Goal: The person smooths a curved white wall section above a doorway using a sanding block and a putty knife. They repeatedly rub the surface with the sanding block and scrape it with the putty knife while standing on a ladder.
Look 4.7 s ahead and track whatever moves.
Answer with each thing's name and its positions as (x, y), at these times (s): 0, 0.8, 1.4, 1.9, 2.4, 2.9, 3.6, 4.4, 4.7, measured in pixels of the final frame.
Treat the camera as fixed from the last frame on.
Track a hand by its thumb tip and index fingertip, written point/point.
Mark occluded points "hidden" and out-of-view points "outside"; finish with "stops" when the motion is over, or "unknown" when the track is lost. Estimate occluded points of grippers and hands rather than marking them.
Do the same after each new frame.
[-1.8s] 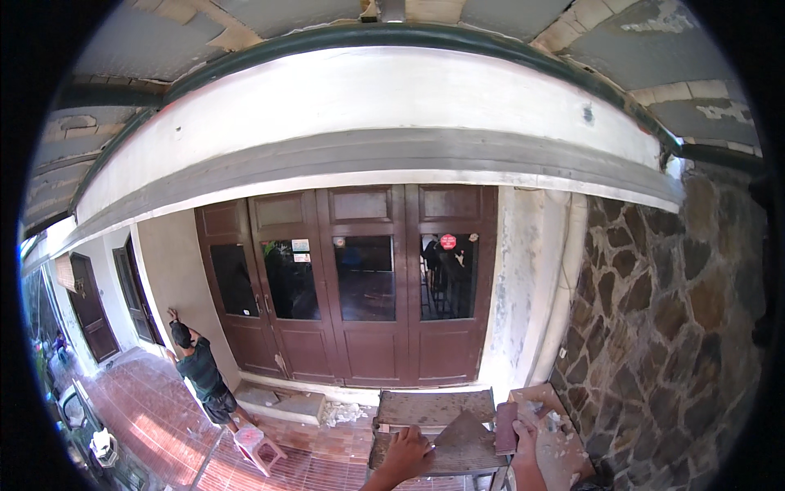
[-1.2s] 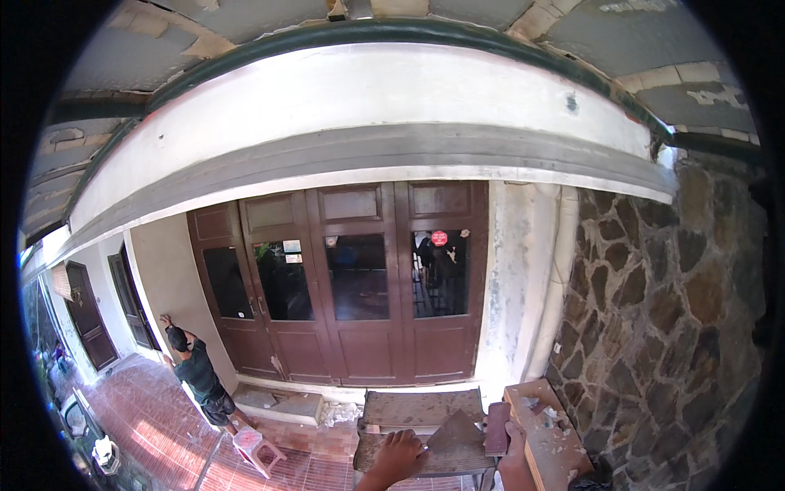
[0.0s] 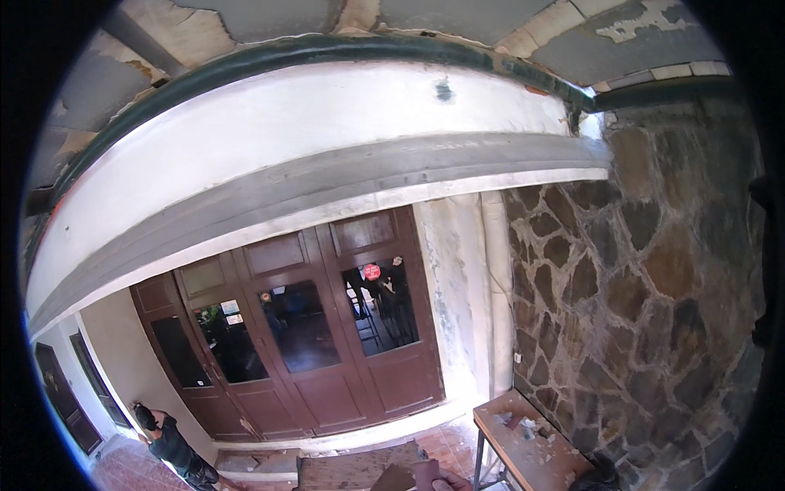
wooden sanding block wrapped in reddish sandpaper: (426, 475) (281, 104) (246, 114) (236, 111) (224, 133) (254, 141) (417, 81) (453, 90) (439, 98)
right hand: (433, 479)/(430, 469) (295, 118)/(280, 93) (260, 130)/(242, 113) (247, 130)/(228, 118) (241, 139)/(220, 124) (280, 139)/(262, 128) (427, 102)/(412, 81) (466, 107)/(452, 87) (464, 109)/(449, 88)

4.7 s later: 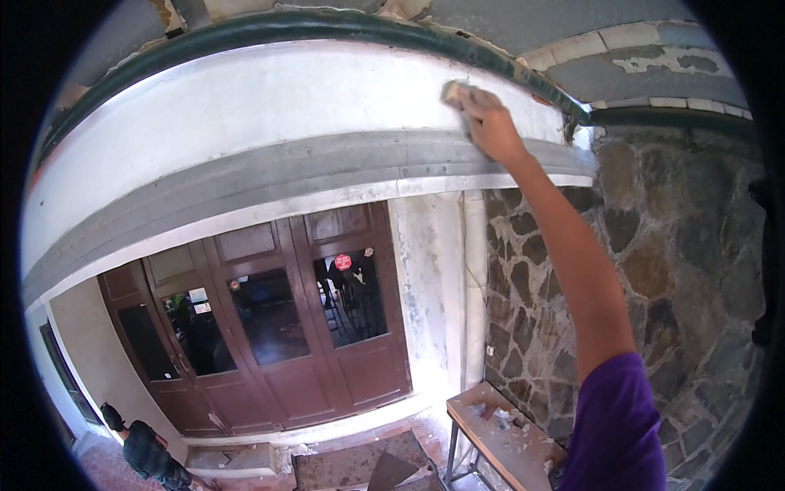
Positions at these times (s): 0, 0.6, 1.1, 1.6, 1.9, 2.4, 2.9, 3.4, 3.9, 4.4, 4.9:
wooden sanding block wrapped in reddish sandpaper: (456, 96) (430, 85) (441, 86) (468, 93) (487, 97) (473, 100) (453, 99) (458, 83) (418, 77) (463, 97) (482, 237)
right hand: (479, 109)/(469, 88) (451, 98)/(436, 78) (458, 98)/(445, 79) (490, 108)/(477, 89) (501, 109)/(492, 88) (486, 113)/(477, 93) (477, 112)/(457, 91) (467, 103)/(454, 82) (429, 99)/(408, 80) (474, 125)/(459, 93) (525, 488)/(533, 479)

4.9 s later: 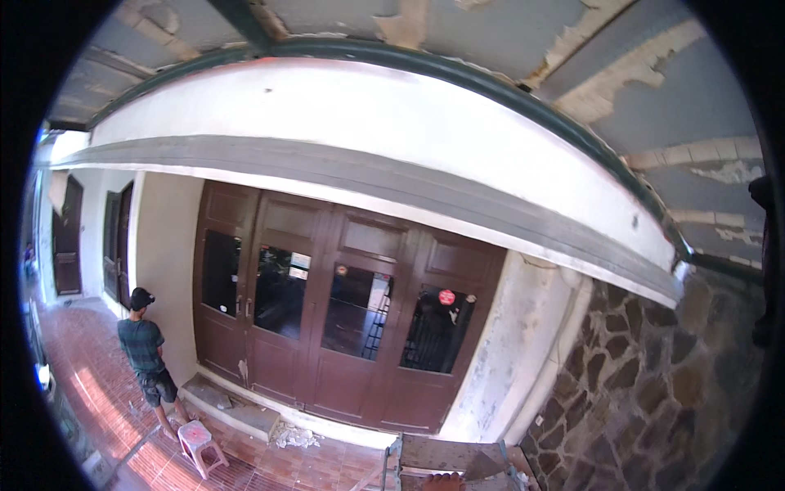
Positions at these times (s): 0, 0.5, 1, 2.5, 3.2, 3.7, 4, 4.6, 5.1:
wooden sanding block wrapped in reddish sandpaper: (621, 315) (589, 396) (549, 460) (578, 225) (437, 131) (483, 139) (463, 126) (397, 113) (483, 326)
right hand: outside outside (551, 461)/(555, 451) (575, 246)/(583, 226) (457, 142)/(436, 123) (495, 162)/(475, 141) (475, 148)/(454, 124) (408, 128)/(389, 111) outside

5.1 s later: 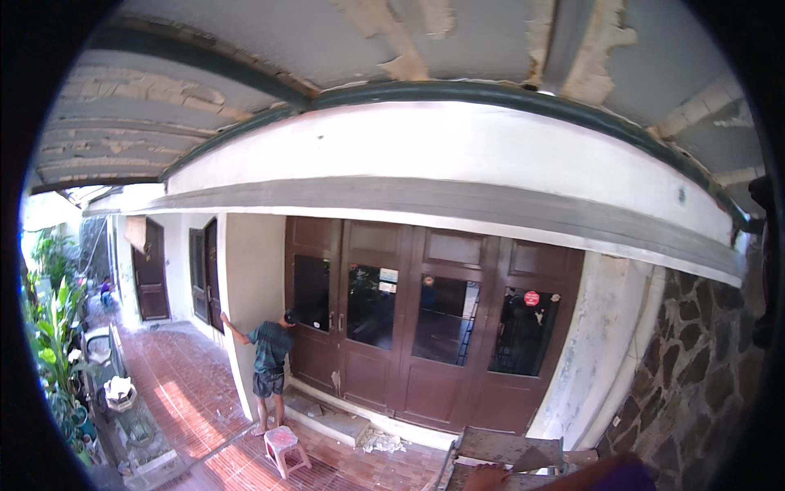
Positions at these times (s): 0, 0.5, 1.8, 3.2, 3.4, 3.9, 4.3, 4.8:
wooden sanding block wrapped in reddish sandpaper: (525, 318) (570, 465) (551, 479) (672, 270) (665, 266) (657, 266) (649, 294) (620, 426)
left hand: (509, 480)/(502, 477) (505, 479)/(498, 475) (497, 482)/(495, 474) stops
right hand: outside (570, 471)/(578, 460) (549, 481)/(562, 472) (680, 269)/(677, 262) (674, 266)/(669, 258) (666, 265)/(661, 256) (658, 291)/(654, 283) (635, 420)/(618, 411)

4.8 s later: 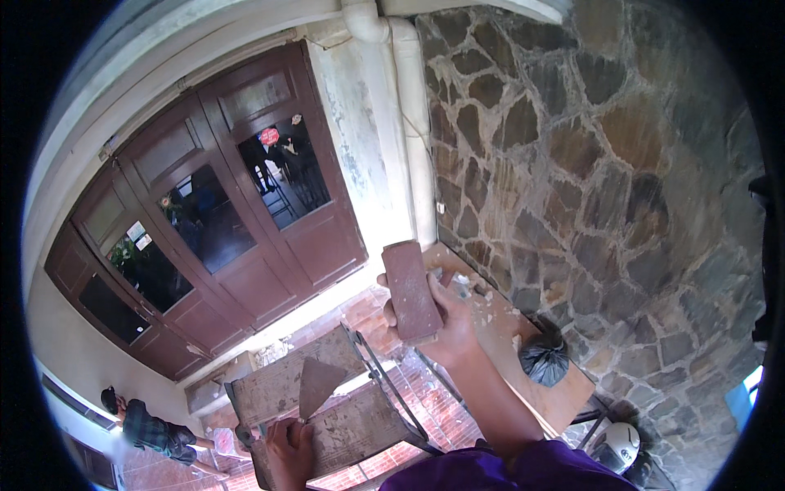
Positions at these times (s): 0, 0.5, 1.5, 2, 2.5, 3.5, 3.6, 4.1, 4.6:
wooden sanding block wrapped in reddish sandpaper: (411, 291) (370, 340) (438, 290) (444, 258) (436, 309) (510, 249) (493, 254) (514, 248) (505, 252)
putty knife with orange handle: (312, 395) (317, 391) (340, 354) (413, 305) (439, 278) (450, 298) (467, 292) (453, 302) (460, 309)
left hand: (307, 432)/(296, 427) (332, 394)/(299, 364) (328, 397)/(319, 375) (393, 344)/(390, 324) (416, 322)/(413, 302) (420, 344)/(423, 319) (430, 336)/(431, 310) (422, 352)/(428, 327) (428, 351)/(431, 327)
right hand: (435, 270)/(393, 265) (383, 328)/(358, 326) (454, 284)/(436, 279) (456, 268)/(441, 257) (464, 283)/(451, 268) (527, 251)/(513, 236) (511, 263)/(490, 244) (530, 252)/(517, 235) (523, 254)/(506, 239)

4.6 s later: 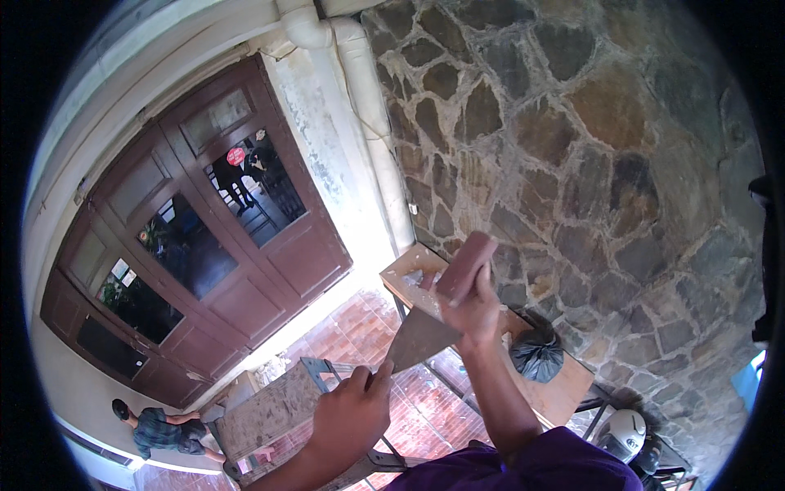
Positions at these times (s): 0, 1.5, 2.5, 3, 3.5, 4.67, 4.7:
wooden sanding block wrapped in reddish sandpaper: (466, 268) (411, 323) (328, 374) (337, 408) (311, 429) (290, 366) (289, 366)
putty knife with orange handle: (408, 347) (288, 429) (275, 464) stops
left hand: (383, 389)/(384, 364) (291, 445)/(277, 437) (331, 385)/(293, 305) (337, 427)/(301, 332) (316, 440)/(293, 342) (282, 390)/(275, 325) (281, 395)/(275, 324)
right hand: (488, 268)/(467, 252) (440, 314)/(402, 302) (366, 357)/(338, 335) (381, 397)/(330, 365) (333, 455)/(307, 387) (337, 421)/(338, 373) (337, 419)/(335, 375)

